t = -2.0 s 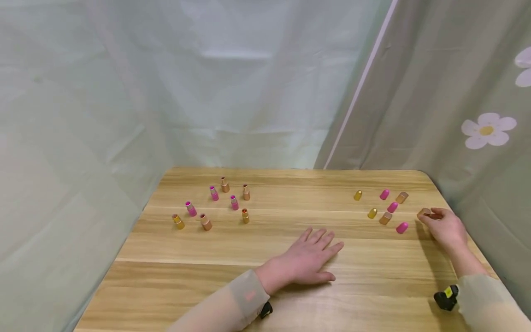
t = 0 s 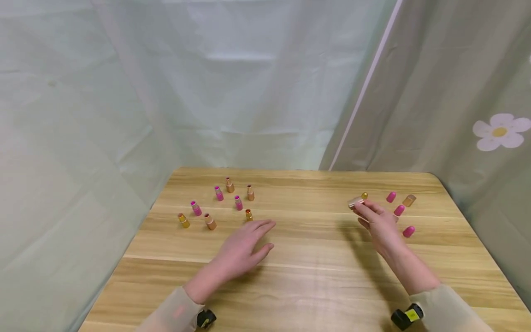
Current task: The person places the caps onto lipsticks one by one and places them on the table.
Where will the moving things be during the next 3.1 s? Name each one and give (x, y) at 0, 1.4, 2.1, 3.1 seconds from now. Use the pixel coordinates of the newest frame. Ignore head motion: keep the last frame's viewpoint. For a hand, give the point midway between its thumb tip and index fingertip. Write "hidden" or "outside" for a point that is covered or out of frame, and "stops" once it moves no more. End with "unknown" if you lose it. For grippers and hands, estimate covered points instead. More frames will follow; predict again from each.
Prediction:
rose-gold lipstick tube: (210, 221) (210, 220) (210, 221) (246, 201)
left hand: (265, 235) (199, 224) (200, 225) (235, 205)

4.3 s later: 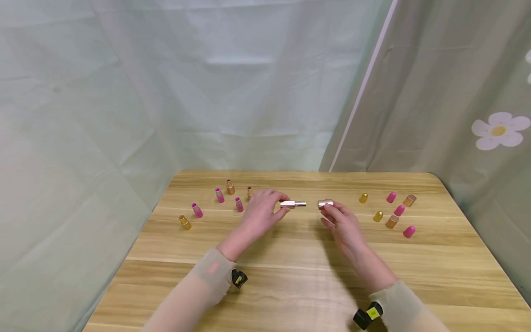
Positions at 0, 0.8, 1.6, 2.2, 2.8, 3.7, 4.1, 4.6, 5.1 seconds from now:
rose-gold lipstick cap: (325, 204) (317, 203) (310, 205) (313, 201) (328, 194) (335, 182) stops
rose-gold lipstick tube: (292, 204) (296, 205) (297, 207) (301, 208) (322, 201) (331, 190) stops
left hand: (280, 208) (286, 208) (289, 209) (292, 211) (293, 220) (291, 241) stops
right hand: (316, 204) (307, 205) (301, 205) (298, 206) (316, 199) (326, 186) (325, 188) (334, 185) (351, 177)

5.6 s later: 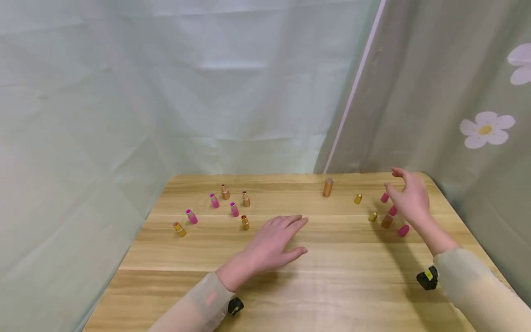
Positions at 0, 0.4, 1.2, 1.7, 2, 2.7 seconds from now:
rose-gold lipstick cap: (403, 200) (403, 200) (403, 199) (403, 200) (407, 191) (368, 186)
left hand: (298, 235) (311, 232) (325, 251) (324, 252) (317, 248) (278, 228)
right hand: (381, 175) (407, 181) (396, 198) (399, 199) (401, 191) (361, 186)

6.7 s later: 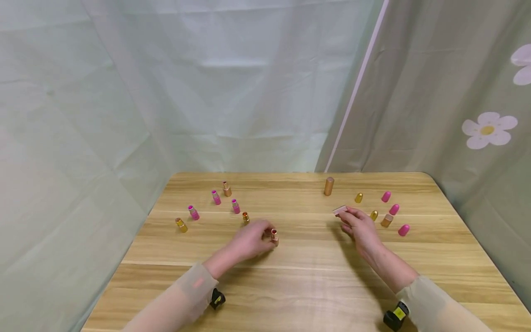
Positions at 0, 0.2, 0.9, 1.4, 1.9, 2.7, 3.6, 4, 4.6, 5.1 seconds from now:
rose-gold lipstick cap: (339, 211) (340, 211) (340, 210) (336, 206) (332, 207) (321, 214) (311, 215) (309, 215) (307, 213) (306, 212)
rose-gold lipstick tube: (274, 236) (274, 236) (276, 236) (278, 228) (287, 220) (294, 214) (293, 217) (293, 218) (296, 220) (297, 222)
left hand: (267, 242) (266, 241) (268, 243) (270, 234) (276, 227) (285, 217) (289, 220) (289, 220) stops
right hand: (334, 210) (335, 210) (335, 209) (329, 206) (324, 209) (313, 215) (303, 217) (302, 217) (300, 216) (295, 218)

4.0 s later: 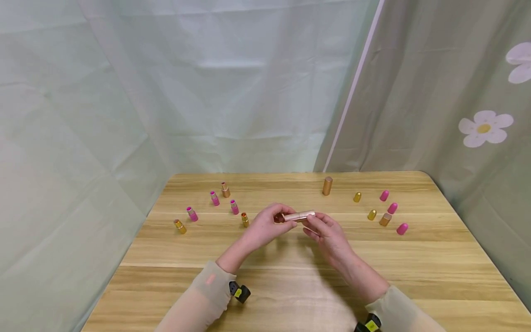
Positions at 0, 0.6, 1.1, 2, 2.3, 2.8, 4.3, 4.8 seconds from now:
rose-gold lipstick cap: (307, 215) (306, 212) (304, 211) (304, 190) (305, 183) stops
rose-gold lipstick tube: (291, 218) (294, 220) (296, 222) (302, 199) (303, 191) stops
left hand: (288, 220) (285, 223) (287, 224) (280, 250) (280, 251) (278, 254) (299, 235) (327, 239)
right hand: (301, 217) (298, 216) (293, 218) (296, 194) (297, 187) (299, 185) (372, 202) (377, 217)

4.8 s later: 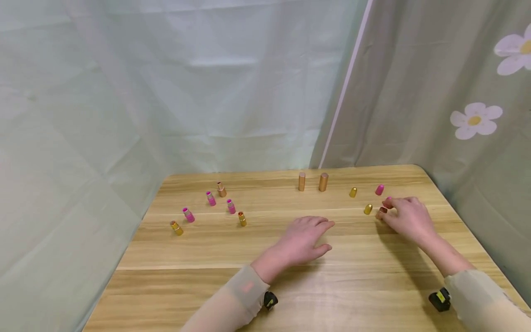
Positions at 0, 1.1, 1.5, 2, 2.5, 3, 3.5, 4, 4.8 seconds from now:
rose-gold lipstick cap: (382, 213) (381, 206) (366, 200) (344, 203) (336, 205) (333, 206) (331, 208) stops
left hand: (324, 235) (327, 241) (312, 235) (292, 233) (274, 226) (228, 188) (208, 182) (211, 195) (214, 193)
right hand: (373, 212) (374, 209) (359, 199) (338, 202) (327, 206) (327, 206) (325, 207) stops

